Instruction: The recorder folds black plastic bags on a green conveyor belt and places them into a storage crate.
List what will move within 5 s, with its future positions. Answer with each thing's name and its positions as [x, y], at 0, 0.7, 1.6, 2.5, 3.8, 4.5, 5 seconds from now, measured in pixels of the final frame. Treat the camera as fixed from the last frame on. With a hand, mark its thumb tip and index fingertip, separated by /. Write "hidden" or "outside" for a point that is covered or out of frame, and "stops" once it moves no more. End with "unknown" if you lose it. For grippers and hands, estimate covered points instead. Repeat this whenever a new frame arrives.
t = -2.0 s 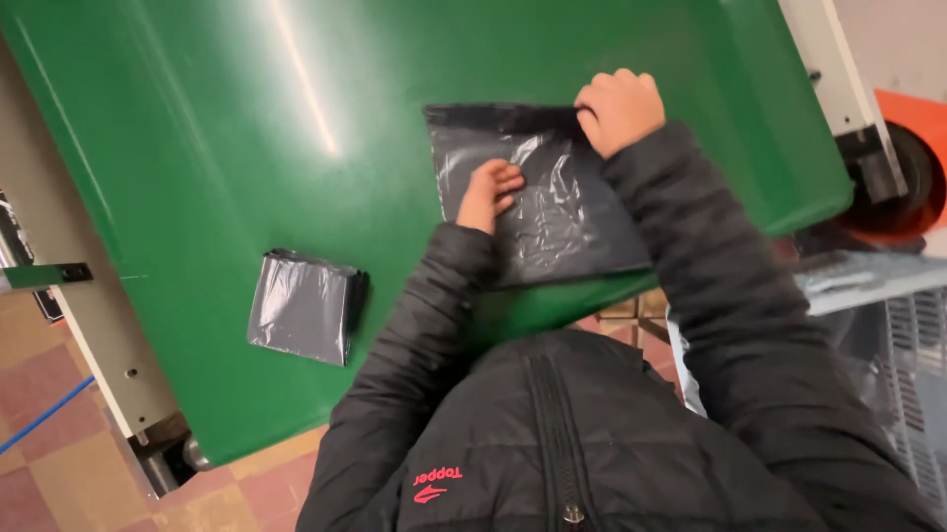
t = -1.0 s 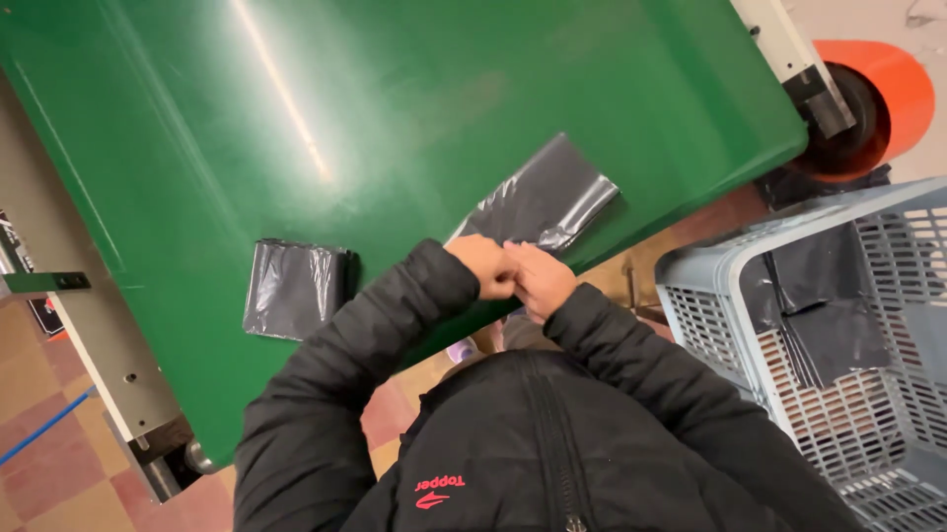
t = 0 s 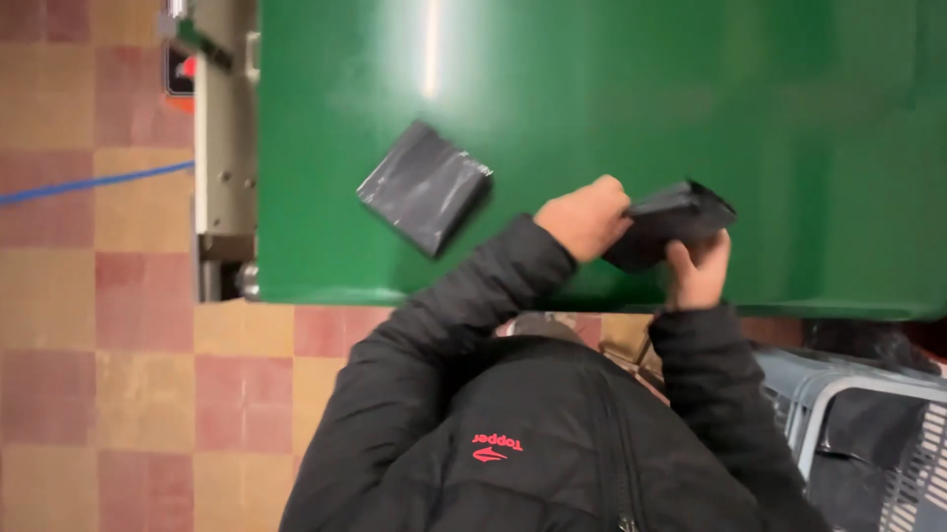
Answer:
black plastic bag: [669, 225] [458, 183] [832, 458] [870, 432] stops
black plastic bag: [425, 188] [433, 221] [867, 500] hidden hidden hidden hidden
black plastic bag: hidden hidden hidden hidden [766, 178] [749, 149] [724, 137]
left hand: [628, 226]/[619, 213] [419, 170]/[392, 148] [838, 440]/[890, 435] [552, 305]/[540, 312] [684, 314]/[709, 306] [676, 70]/[665, 79] [644, 67]/[630, 57]
right hand: [674, 243]/[698, 217] [459, 210]/[480, 181] outside [944, 529]/outside [732, 341]/[751, 324] [831, 154]/[851, 127] [771, 107]/[805, 77]

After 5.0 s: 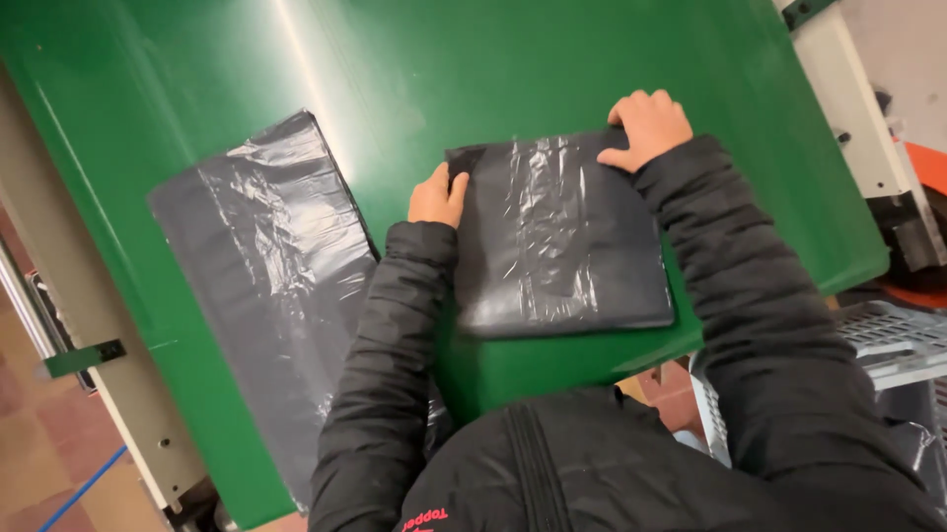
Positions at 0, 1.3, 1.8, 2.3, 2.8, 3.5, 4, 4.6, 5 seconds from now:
black plastic bag: [556, 236] [555, 291] [606, 288] [613, 294] [609, 282] [617, 285] stops
black plastic bag: [274, 288] [274, 288] [274, 288] [274, 288] [274, 288] [316, 344] [347, 302] [343, 318] [344, 342]
left hand: [465, 176]/[451, 168] [494, 350]/[490, 332] [558, 259]/[553, 294] [579, 286]/[562, 273] [489, 451]/[467, 409] [312, 523]/[306, 515] [194, 341]/[226, 342] [242, 345]/[217, 343] [200, 375]/[259, 330]
right hand: [605, 151]/[620, 112] [619, 342]/[607, 327] [596, 359]/[584, 345] [627, 317]/[647, 316] [556, 323]/[556, 269] [422, 472]/[400, 475] [296, 289]/[296, 278] [323, 243]/[317, 228] [313, 370]/[296, 376]

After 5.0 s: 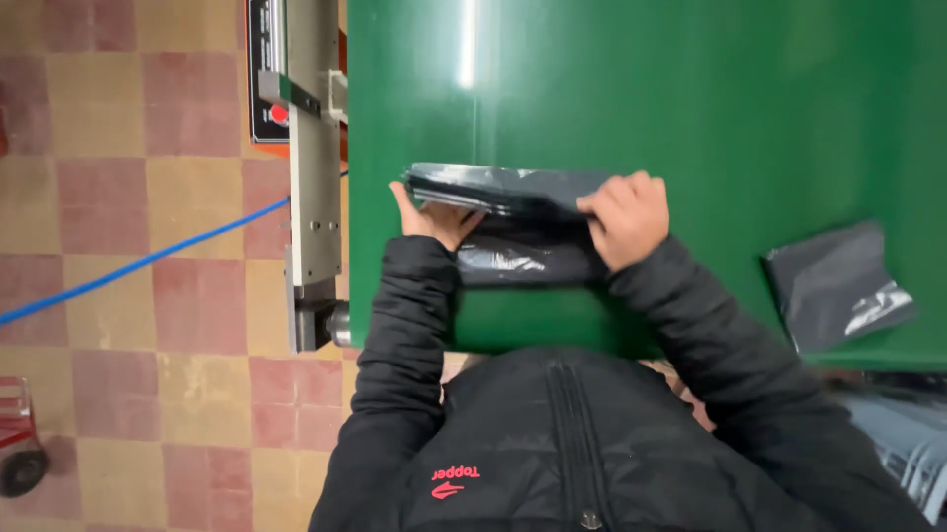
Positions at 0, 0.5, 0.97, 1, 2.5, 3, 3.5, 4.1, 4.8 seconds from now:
black plastic bag: [836, 285] [836, 285] [836, 285] [836, 285] [830, 300] outside [884, 515] hidden hidden
black plastic bag: [518, 222] [532, 256] [597, 244] [599, 245] [922, 327] outside [919, 526] outside hidden
left hand: [390, 182]/[453, 169] [467, 307]/[464, 273] [549, 214]/[547, 239] [551, 214]/[546, 234] [855, 265]/[854, 238] outside [809, 382]/[771, 391] [655, 385]/[632, 375] [518, 373]/[512, 329]
right hand: [594, 212]/[586, 208] [593, 289]/[583, 279] [589, 290]/[583, 285] [600, 278]/[595, 279] [917, 331]/outside outside outside [796, 401]/[870, 388] [580, 368]/[609, 314]

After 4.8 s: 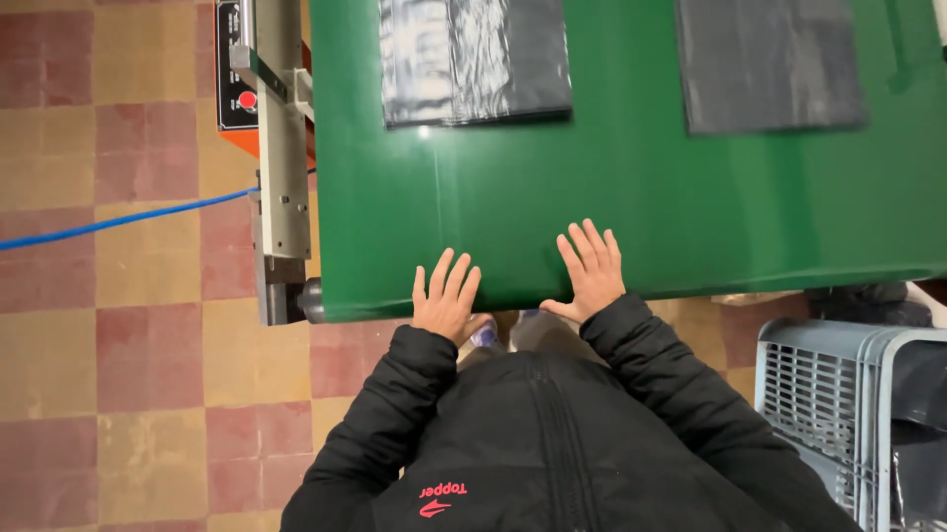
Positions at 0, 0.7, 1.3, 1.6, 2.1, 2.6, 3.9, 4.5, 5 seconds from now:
black plastic bag: [475, 56] [481, 121] [484, 75] [521, 130] [512, 104] [518, 93] [520, 144] [556, 176] [545, 177]
left hand: [486, 318]/[475, 268] [494, 265]/[477, 204] [486, 227]/[480, 190] [449, 282]/[446, 269] [430, 40]/[425, 40] [501, 64]/[496, 46] [500, 195]/[469, 131] [499, 194]/[497, 193] [506, 155]/[487, 162]
right hand: [544, 303]/[562, 237] [552, 241]/[567, 171] [547, 196]/[546, 187] [617, 267]/[610, 256] [571, 11]/[578, 12] [551, 54]/[560, 33] [537, 150]/[561, 93] [550, 231]/[540, 216] [629, 212]/[624, 202]

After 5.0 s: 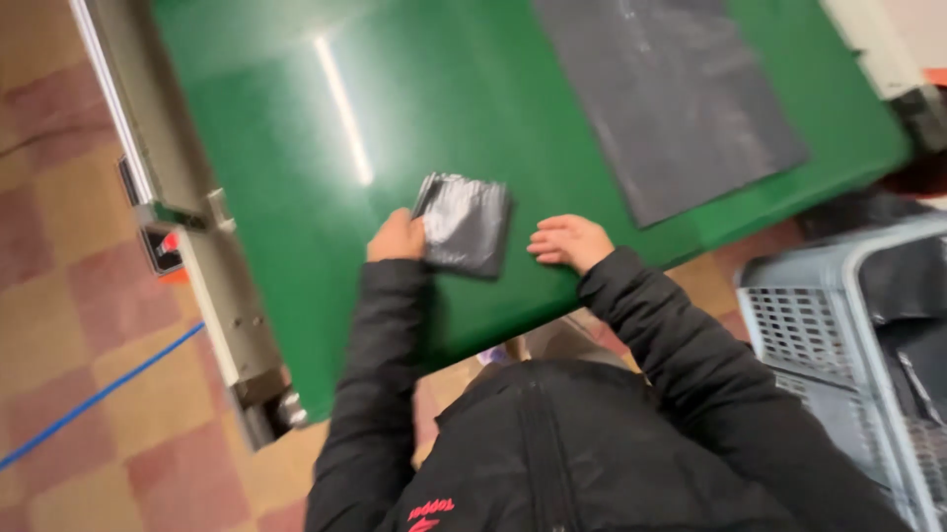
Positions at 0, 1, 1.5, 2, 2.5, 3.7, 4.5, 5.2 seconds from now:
black plastic bag: [463, 225] [424, 228] [424, 228] [424, 228] [424, 228] [424, 228] [424, 228] [438, 258]
black plastic bag: [673, 89] [651, 78] [620, 121] [614, 133] [616, 144] [671, 162] [587, 157] [440, 241]
left hand: [420, 217]/[407, 227] [663, 203]/[655, 199] [563, 32]/[559, 39] [557, 41]/[540, 37] [512, 106]/[555, 109] [645, 115]/[638, 140] [560, 178]/[539, 161] [419, 231]/[393, 226]
right hand: [555, 228]/[548, 218] [819, 117]/[806, 99] [729, 17]/[729, 50] [656, 29]/outside [704, 67]/[703, 59] [692, 190]/[683, 185] [595, 172]/[589, 145] [456, 255]/[469, 211]

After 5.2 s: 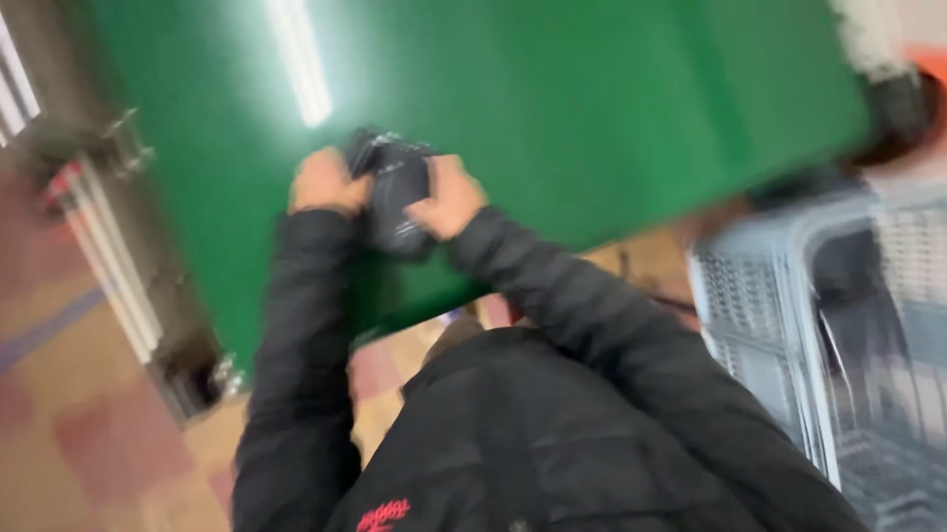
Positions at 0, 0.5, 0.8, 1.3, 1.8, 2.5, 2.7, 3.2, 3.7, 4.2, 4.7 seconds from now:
black plastic bag: [391, 210] [803, 311] [877, 271] [862, 249] hidden hidden hidden hidden hidden hidden hidden
black plastic bag: [394, 189] [836, 304] [883, 263] [861, 237] [933, 300] hidden hidden hidden hidden hidden hidden
black plastic bag: hidden hidden hidden [477, 46] [362, 167] [350, 215] [373, 181] [372, 147] [367, 147] [380, 211] [386, 211]
left hand: [368, 178]/[339, 170] [770, 286]/[824, 266] [767, 287]/[789, 261] [605, 300]/[600, 276] [418, 316]/[390, 290] [333, 345]/[330, 330] [242, 149]/[250, 141] [262, 120]/[246, 121] [370, 131]/[352, 105] [266, 210]/[276, 196] [387, 241]/[335, 193]
right hand: [410, 209]/[426, 157] [804, 294]/[827, 262] [919, 296]/[943, 300] [906, 269]/[939, 269] [516, 321]/[484, 284] [523, 263]/[510, 256] [459, 100]/[456, 90] [393, 53]/[385, 12] [375, 52]/[370, 32] [448, 224]/[435, 221] [390, 221]/[389, 152]

